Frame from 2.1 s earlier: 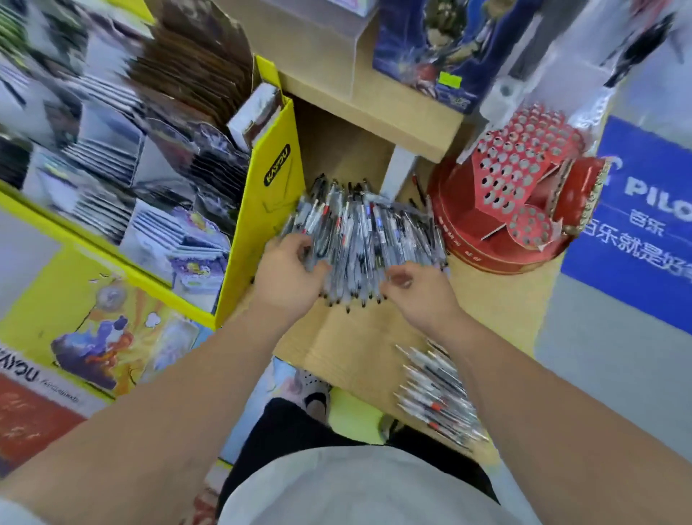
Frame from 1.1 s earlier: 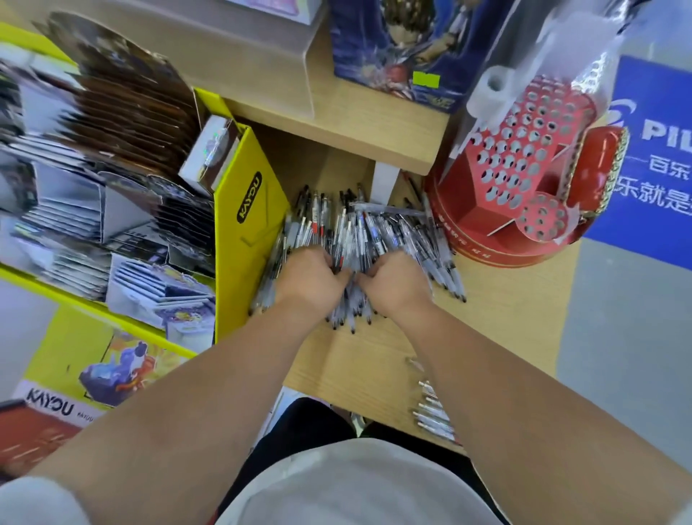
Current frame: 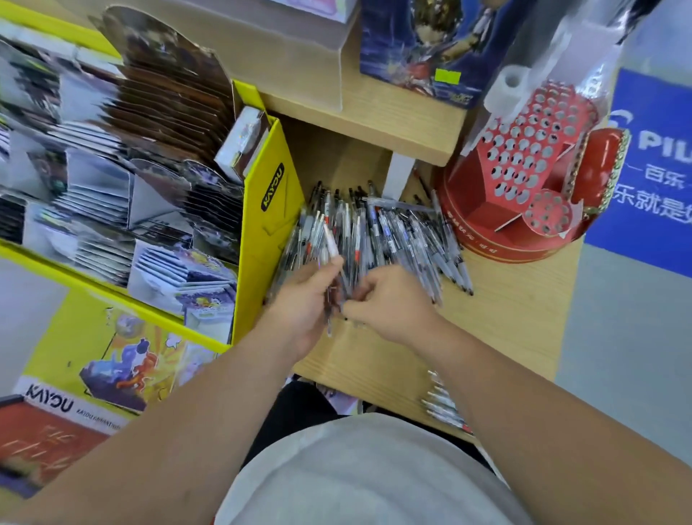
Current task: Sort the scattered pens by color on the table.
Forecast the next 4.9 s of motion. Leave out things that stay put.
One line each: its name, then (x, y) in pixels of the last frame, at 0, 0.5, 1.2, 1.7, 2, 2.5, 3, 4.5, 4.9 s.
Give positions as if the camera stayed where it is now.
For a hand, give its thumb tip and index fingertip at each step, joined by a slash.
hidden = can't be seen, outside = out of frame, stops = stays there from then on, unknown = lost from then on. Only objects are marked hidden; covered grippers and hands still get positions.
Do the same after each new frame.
bunch of red-labelled clear pens: (333, 265) (294, 285) (298, 272) (318, 275) (315, 297) (287, 302) stops
red-labelled clear pen: hidden hidden (351, 275) (345, 291) (322, 299) hidden hidden hidden hidden
left hand: (337, 259)/(336, 264) (308, 271)/(313, 271) (312, 263)/(317, 269) (338, 264)/(328, 271) (324, 268)/(335, 279) (294, 304)/(297, 297) (290, 299)/(293, 293) stops
right hand: (343, 309)/(356, 310) (336, 230)/(357, 219) (345, 261)/(358, 270) (340, 266)/(346, 272) (326, 263)/(328, 266) (314, 230)/(338, 243) (317, 246)/(336, 247) (303, 242)/(319, 202) (311, 248)/(318, 215)

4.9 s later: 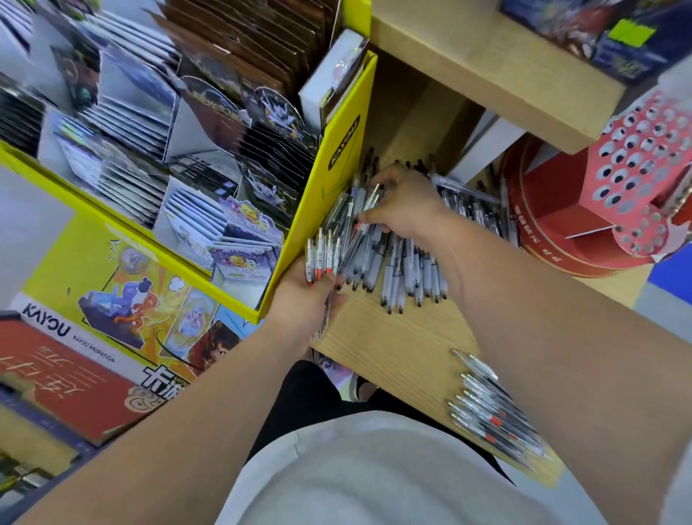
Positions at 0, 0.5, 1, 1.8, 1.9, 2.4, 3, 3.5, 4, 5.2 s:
bunch of red-labelled clear pens: (322, 273) (327, 275) (332, 285) (437, 341) (460, 348) (463, 420) (475, 440) (478, 445) (478, 424) (516, 429)
few red-labelled clear pens: (365, 211) (366, 243) (379, 262) (603, 367) (613, 375) (582, 385) (525, 378) (534, 362) (525, 361) hidden
left hand: (329, 269)/(332, 261) (336, 272)/(339, 264) (339, 284)/(344, 275) (446, 342)/(454, 335) (468, 348)/(473, 342) (481, 419)/(441, 398) (482, 436)/(477, 424) (477, 436)/(471, 435) (484, 422)/(464, 408) (514, 414)/(502, 400)
right hand: (359, 221)/(372, 185) (375, 220)/(381, 211) (370, 259)/(369, 258) (609, 325)/(599, 354) (607, 334)/(615, 372) (553, 379)/(581, 384) (517, 402)/(497, 357) (525, 376)/(522, 338) (523, 364)/(512, 340) (525, 379)/(524, 382)

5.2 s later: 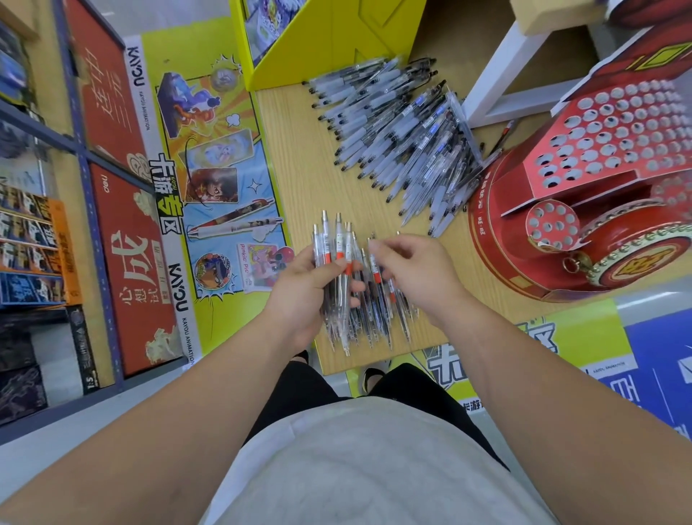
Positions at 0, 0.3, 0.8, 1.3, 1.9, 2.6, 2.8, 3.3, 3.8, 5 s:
blue-labelled clear pen: hidden hidden hidden hidden hidden (297, 268) (307, 270) (306, 278) (311, 283) (300, 285)
left hand: (343, 261)/(345, 252) (352, 277)/(356, 263) (342, 282)/(340, 268) (335, 281)/(335, 269) (356, 281)/(361, 268) (300, 280)/(305, 272) (310, 281)/(317, 277) (311, 287)/(311, 279) (316, 289)/(316, 287) (308, 290)/(306, 291)
right hand: (372, 242)/(371, 251) (366, 257)/(368, 272) (366, 256)/(376, 257) (359, 265)/(369, 266) (353, 258)/(358, 268) (364, 267)/(380, 274) (361, 265)/(378, 260) (388, 272)/(402, 254) (387, 271)/(392, 252) (387, 280)/(391, 273)

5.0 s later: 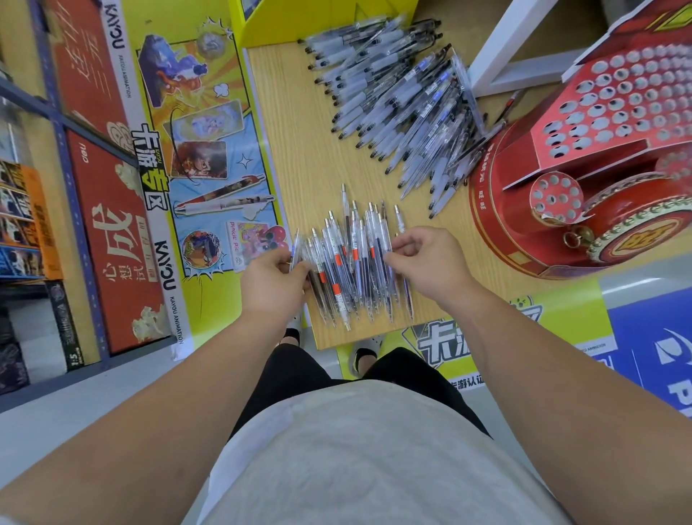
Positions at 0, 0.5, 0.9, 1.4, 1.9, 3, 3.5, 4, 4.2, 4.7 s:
blue-labelled clear pen: (295, 258) (301, 255) (300, 258) (300, 262) (293, 263) (463, 247) (459, 229) (468, 257) stops
left hand: (303, 263)/(301, 263) (311, 260)/(308, 257) (309, 264)/(306, 260) (308, 266)/(299, 263) (306, 265)/(309, 265) (421, 228)/(420, 225) (332, 206)/(329, 186) (333, 194)/(348, 183) (322, 196)/(334, 194) (330, 171)/(347, 158)
right hand: (385, 253)/(389, 246) (382, 251)/(379, 251) (400, 246)/(412, 233) (396, 248)/(400, 243) (406, 239)/(406, 247) (476, 262)/(476, 265) (427, 243)/(431, 235) (381, 273)/(402, 272) (390, 267)/(413, 265) (400, 248)/(423, 243)

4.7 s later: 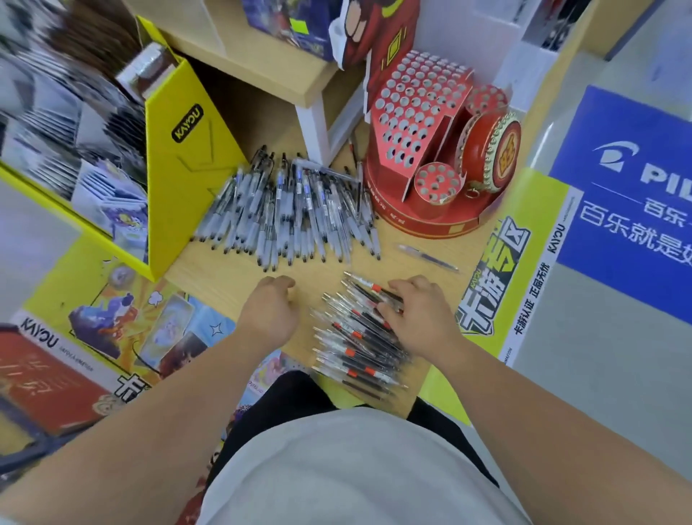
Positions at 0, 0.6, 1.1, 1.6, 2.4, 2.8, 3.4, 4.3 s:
bunch of blue-labelled clear pens: hidden hidden hidden hidden hidden (237, 188) (215, 205) (238, 220)
left hand: (288, 299)/(290, 278) (277, 199)/(273, 188) (310, 184)/(296, 186) (300, 188)/(285, 201) (238, 193)/(229, 188) (243, 193)/(231, 191) (215, 215)/(219, 225) (251, 202)/(257, 220)
right hand: (381, 301)/(392, 280) (320, 223)/(326, 223) (312, 214)/(328, 217) (313, 218)/(320, 221) (307, 216)/(310, 222) (305, 223)/(310, 233) (282, 198)/(294, 195) (242, 228)/(246, 234)

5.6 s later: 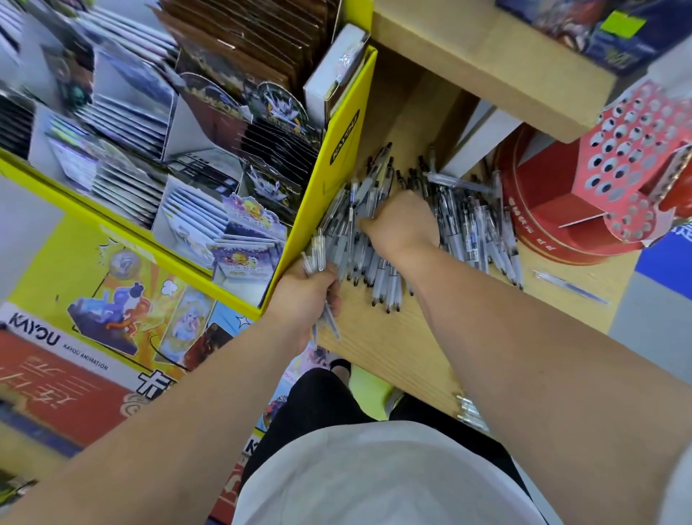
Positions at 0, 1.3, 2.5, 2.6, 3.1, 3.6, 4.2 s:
bunch of blue-labelled clear pens: (319, 284) (327, 291) (318, 294) (323, 290) (348, 306) (285, 319) (255, 309)
blue-labelled clear pen: hidden hidden (354, 222) (361, 234) (365, 271) (300, 295) (277, 292)
left hand: (332, 267)/(336, 272) (336, 282)/(345, 285) (327, 284)/(333, 279) (334, 281)/(332, 280) (364, 289)/(370, 281) (305, 294)/(300, 270) (274, 293)/(277, 270)
right hand: (356, 219)/(379, 228) (351, 279)/(357, 286) (353, 265)/(372, 277) (363, 279)/(375, 286) (359, 327)/(381, 326) (346, 236)/(360, 206) (314, 238)/(332, 203)

